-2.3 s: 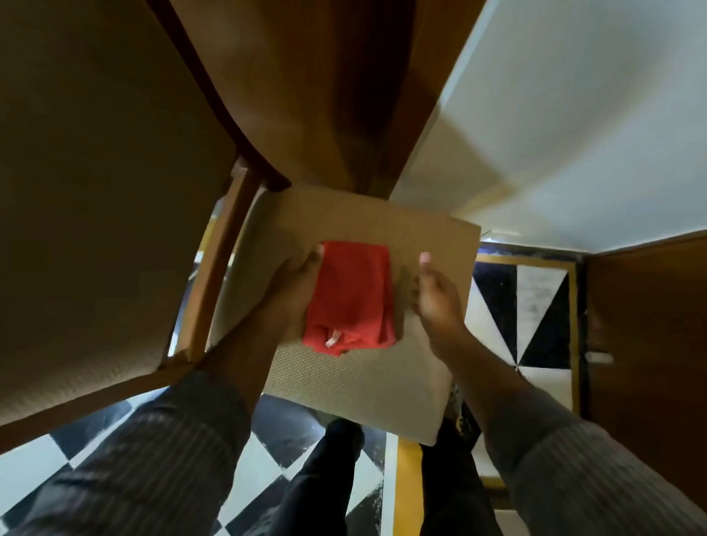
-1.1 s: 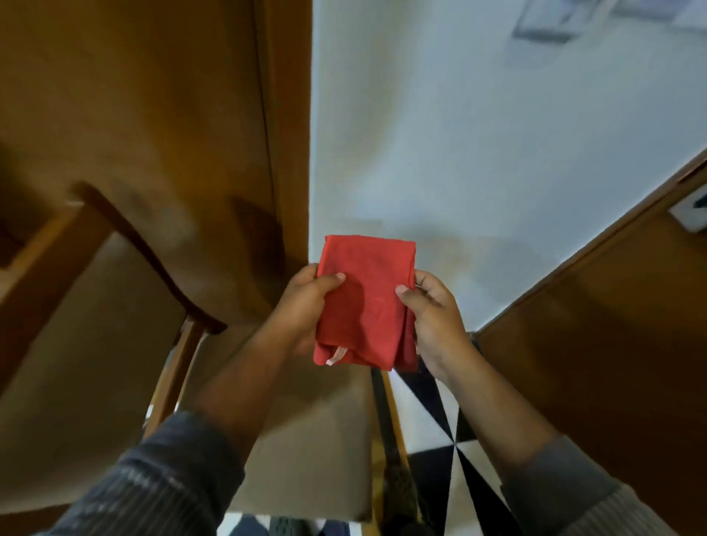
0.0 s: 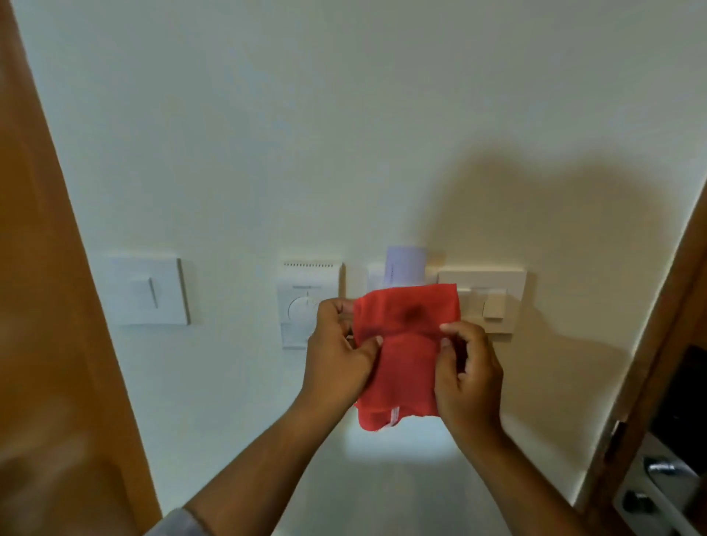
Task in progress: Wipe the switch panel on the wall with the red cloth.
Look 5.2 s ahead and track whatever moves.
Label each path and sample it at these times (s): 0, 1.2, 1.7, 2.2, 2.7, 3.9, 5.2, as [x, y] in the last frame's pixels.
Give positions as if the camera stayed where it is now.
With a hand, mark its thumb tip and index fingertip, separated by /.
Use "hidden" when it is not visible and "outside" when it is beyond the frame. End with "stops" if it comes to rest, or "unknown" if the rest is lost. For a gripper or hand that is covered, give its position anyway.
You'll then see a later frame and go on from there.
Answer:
red cloth: [404, 354] [418, 323] [419, 328] [420, 331] [416, 333] [416, 326] [403, 319]
left hand: [375, 340]/[361, 313] [341, 186]/[292, 111] [329, 175]/[269, 98] [331, 175]/[270, 100] [331, 179]/[273, 101] stops
right hand: [452, 341]/[443, 324] [383, 331]/[365, 297] [382, 340]/[369, 305] [381, 344]/[369, 307] [375, 344]/[366, 307] [374, 331]/[388, 283] [365, 311]/[386, 264]

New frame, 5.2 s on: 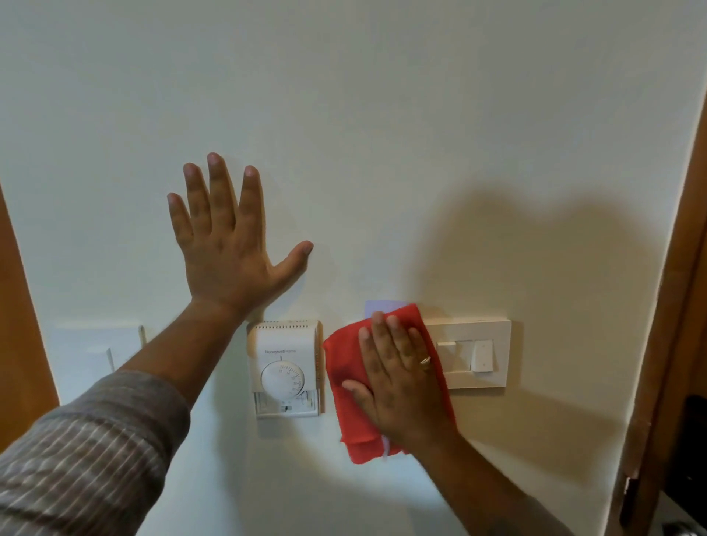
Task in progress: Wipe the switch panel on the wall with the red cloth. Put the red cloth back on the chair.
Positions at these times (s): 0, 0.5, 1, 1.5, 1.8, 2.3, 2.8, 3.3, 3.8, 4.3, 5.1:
red cloth: [384, 382] [397, 390] [389, 382] [383, 384] [398, 398] [409, 395] [402, 395] [381, 406] [244, 473] outside outside
left hand: [306, 237]/[242, 164] [305, 239]/[243, 169] [306, 238]/[243, 165] [307, 237]/[244, 164] [308, 238]/[244, 165] [307, 237]/[244, 164] [303, 239]/[242, 169] [303, 241]/[245, 173] [247, 399]/[274, 389] outside outside
right hand: [346, 370]/[365, 319] [355, 386]/[354, 341] [345, 375]/[348, 327] [340, 366]/[355, 320] [361, 399]/[349, 360] [371, 386]/[378, 341] [367, 386]/[370, 343] [372, 368]/[361, 349] [241, 394]/[281, 317] [147, 535]/[160, 519] outside

